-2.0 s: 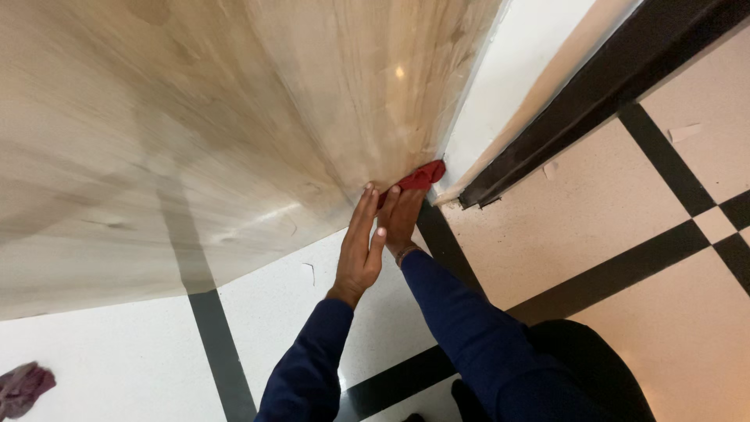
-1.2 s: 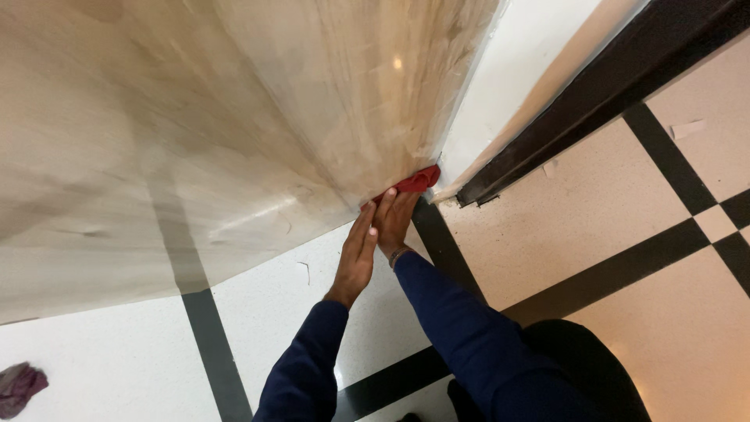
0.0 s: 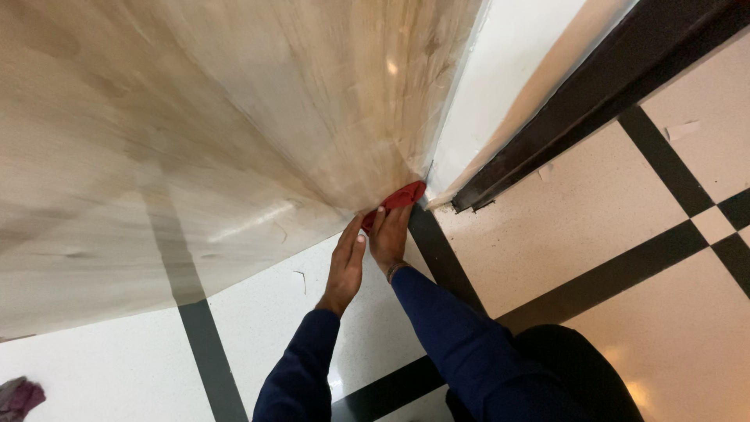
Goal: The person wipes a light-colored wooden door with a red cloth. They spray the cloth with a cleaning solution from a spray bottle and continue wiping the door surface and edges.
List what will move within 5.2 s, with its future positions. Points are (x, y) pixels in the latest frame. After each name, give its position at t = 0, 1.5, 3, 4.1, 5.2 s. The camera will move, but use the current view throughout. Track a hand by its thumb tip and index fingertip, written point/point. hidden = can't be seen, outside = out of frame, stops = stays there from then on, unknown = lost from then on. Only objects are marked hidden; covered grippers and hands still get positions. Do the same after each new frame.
red cloth: (400, 198) (397, 201) (374, 174) (347, 133) (300, 82)
left hand: (360, 233)/(359, 216) (348, 239)/(348, 218) (303, 241)/(313, 215) (278, 241)/(276, 197) (177, 282)/(151, 169)
right hand: (383, 205)/(399, 188) (373, 210)/(384, 200) (324, 206)/(353, 184) (284, 184)/(307, 127) (252, 145)/(230, 84)

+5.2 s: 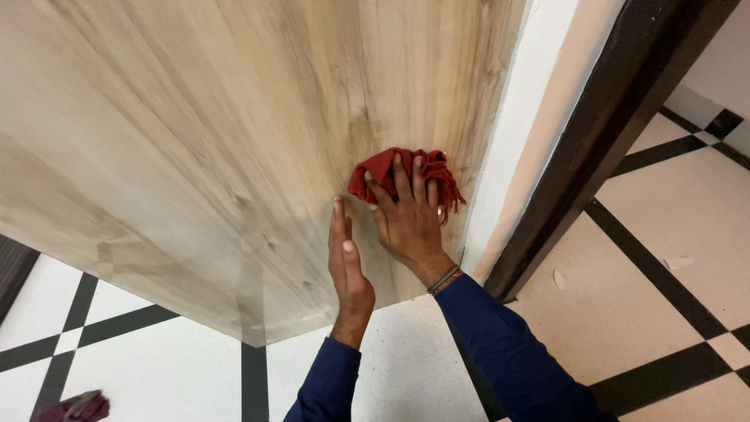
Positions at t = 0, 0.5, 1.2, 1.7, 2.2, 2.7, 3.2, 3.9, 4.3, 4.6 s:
red cloth: (402, 177) (401, 163) (391, 169) (395, 192) (382, 210) (378, 216) (371, 222) (378, 223) (360, 223) (334, 215)
left hand: (346, 240)/(336, 201) (342, 241)/(336, 200) (351, 242)/(349, 198) (378, 233)/(351, 193) (384, 227)/(352, 200) (375, 233)/(355, 213) (345, 230)/(350, 200) (346, 230)/(359, 198) (323, 229)/(344, 198) (294, 227)/(308, 195)
right hand: (372, 203)/(370, 175) (382, 192)/(374, 161) (385, 196)/(380, 160) (428, 183)/(403, 155) (429, 182)/(388, 171) (399, 200)/(386, 168) (390, 209)/(387, 167) (400, 191)/(391, 166) (390, 189)/(370, 167) (361, 180)/(342, 157)

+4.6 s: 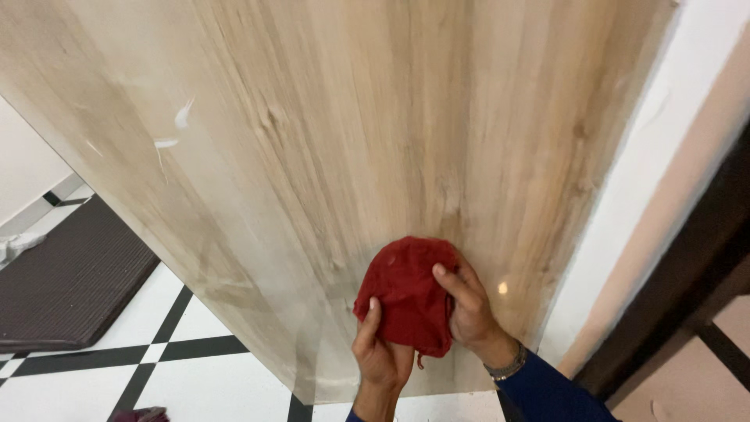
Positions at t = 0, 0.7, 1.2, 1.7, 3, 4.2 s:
red cloth: (409, 293) (325, 243) outside hidden hidden hidden
left hand: (372, 299)/(388, 270) (266, 246)/(305, 217) outside unknown
right hand: (439, 266)/(423, 241) (362, 199)/(338, 191) outside unknown

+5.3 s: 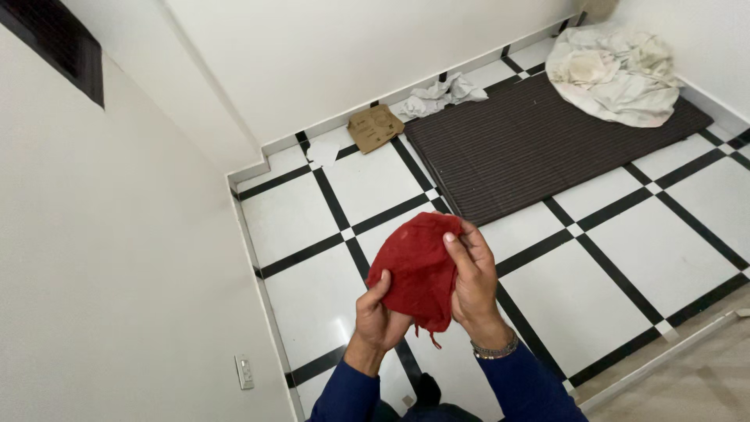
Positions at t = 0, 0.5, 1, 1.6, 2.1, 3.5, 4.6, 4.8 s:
red cloth: (416, 267) (400, 224) (376, 183) (382, 175) (398, 201) (419, 243) (394, 215) (388, 211)
clear spray bottle with white and blue trigger: (432, 272) (432, 272) (432, 272) (432, 272) (432, 272) (432, 272) (404, 240) (399, 227)
left hand: (384, 270)/(413, 248) (367, 223)/(394, 206) (356, 180)/(380, 172) (361, 174)/(380, 168) (382, 200)/(396, 194) (410, 235)/(421, 234) (383, 215)/(391, 208) (378, 212)/(387, 204)
right hand: (451, 235)/(443, 219) (427, 204)/(422, 184) (396, 170)/(398, 157) (411, 165)/(406, 156) (426, 196)/(419, 187) (428, 259)/(433, 242) (406, 232)/(406, 228) (400, 220)/(403, 212)

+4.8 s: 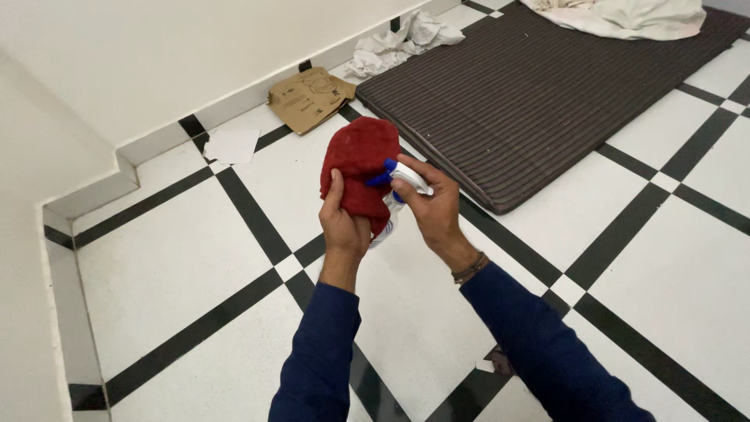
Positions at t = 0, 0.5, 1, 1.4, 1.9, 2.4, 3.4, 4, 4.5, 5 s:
red cloth: (357, 168) (374, 179) (373, 176) (372, 179) (359, 181) (360, 180) (347, 180) (356, 137) (355, 117) (349, 92)
clear spray bottle with white and blue trigger: (391, 209) (424, 215) (410, 225) (412, 219) (415, 239) (427, 251) (430, 257) (444, 222) (464, 231) (447, 240)
left hand: (330, 172)/(350, 153) (342, 178)/(365, 161) (349, 177)/(374, 161) (344, 177)/(371, 163) (326, 173)/(351, 158) (328, 177)/(353, 164) (312, 178)/(333, 162) (315, 138)/(336, 116) (303, 105)/(332, 84) (296, 80)/(325, 59)
right hand: (394, 183)/(397, 161) (421, 170)/(427, 160) (386, 196)/(389, 173) (401, 191)/(391, 160) (383, 203)/(374, 185) (383, 200)/(375, 186) (382, 214)/(379, 212) (407, 165)/(406, 165) (425, 140)/(427, 147) (397, 165)/(396, 168)

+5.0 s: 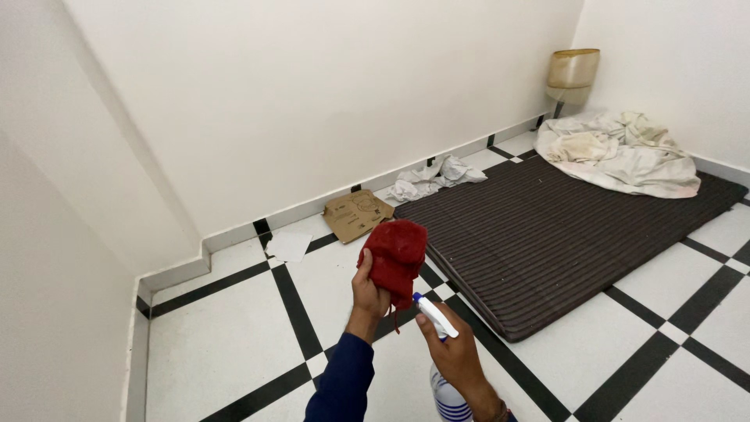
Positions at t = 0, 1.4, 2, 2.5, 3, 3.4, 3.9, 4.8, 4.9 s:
red cloth: (394, 258) (403, 258) (413, 269) (413, 266) (406, 265) (398, 255) (394, 247) (401, 254) (401, 254)
clear spray bottle with white and blue trigger: (446, 373) (461, 382) (463, 363) (470, 358) (472, 352) (468, 355) (464, 361) (453, 349) (453, 351)
left hand: (364, 250)/(381, 235) (369, 248)/(389, 232) (383, 255)/(401, 237) (387, 251)/(401, 231) (378, 251)/(393, 229) (367, 244)/(380, 221) (361, 237)/(374, 213) (371, 241)/(386, 220) (372, 243)/(386, 222)
right hand: (420, 315)/(419, 314) (437, 323)/(437, 324) (440, 308)/(442, 307) (440, 293)/(440, 293) (445, 289)/(449, 291) (441, 292)/(444, 294) (431, 297)/(435, 299) (424, 297)/(427, 292) (423, 297)/(427, 294)

